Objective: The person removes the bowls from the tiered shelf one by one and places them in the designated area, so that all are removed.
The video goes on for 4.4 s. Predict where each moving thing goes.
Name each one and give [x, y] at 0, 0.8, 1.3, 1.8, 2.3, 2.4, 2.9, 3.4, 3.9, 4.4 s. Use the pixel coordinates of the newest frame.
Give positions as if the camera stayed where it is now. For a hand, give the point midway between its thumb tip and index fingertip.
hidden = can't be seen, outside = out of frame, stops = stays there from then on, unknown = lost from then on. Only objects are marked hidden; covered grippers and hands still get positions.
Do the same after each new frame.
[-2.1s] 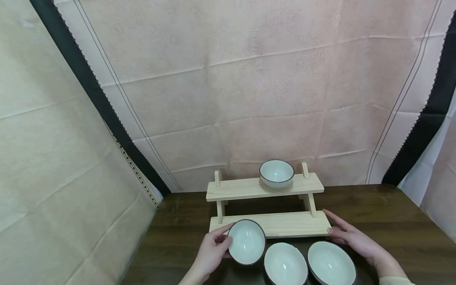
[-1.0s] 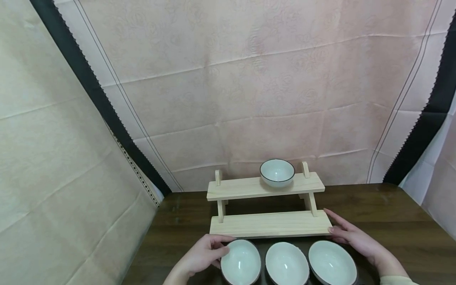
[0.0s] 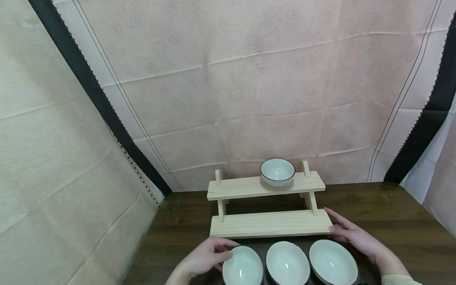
left hand: [234, 251] [237, 251] [236, 251] [236, 252] [235, 252] [235, 251] [234, 250] [231, 246] [229, 239] [233, 215]

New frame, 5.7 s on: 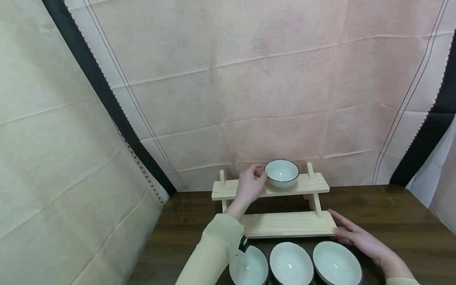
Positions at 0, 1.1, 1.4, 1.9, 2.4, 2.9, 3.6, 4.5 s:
white bowl with dark rim: [281, 173] [281, 173] [281, 173] [281, 173] [280, 173] [280, 173] [278, 174] [258, 187]
left hand: [263, 169] [269, 169] [268, 169] [268, 169] [267, 170] [267, 170] [264, 174] [245, 187]

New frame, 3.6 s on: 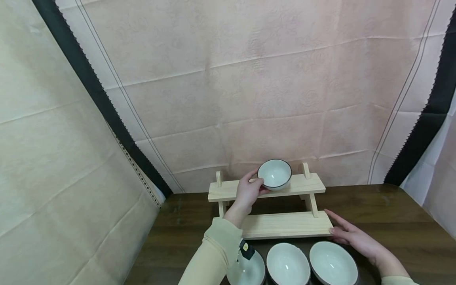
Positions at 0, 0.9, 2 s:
white bowl with dark rim: [274, 175] [255, 188] [201, 257]
left hand: [261, 175] [241, 188] [188, 249]

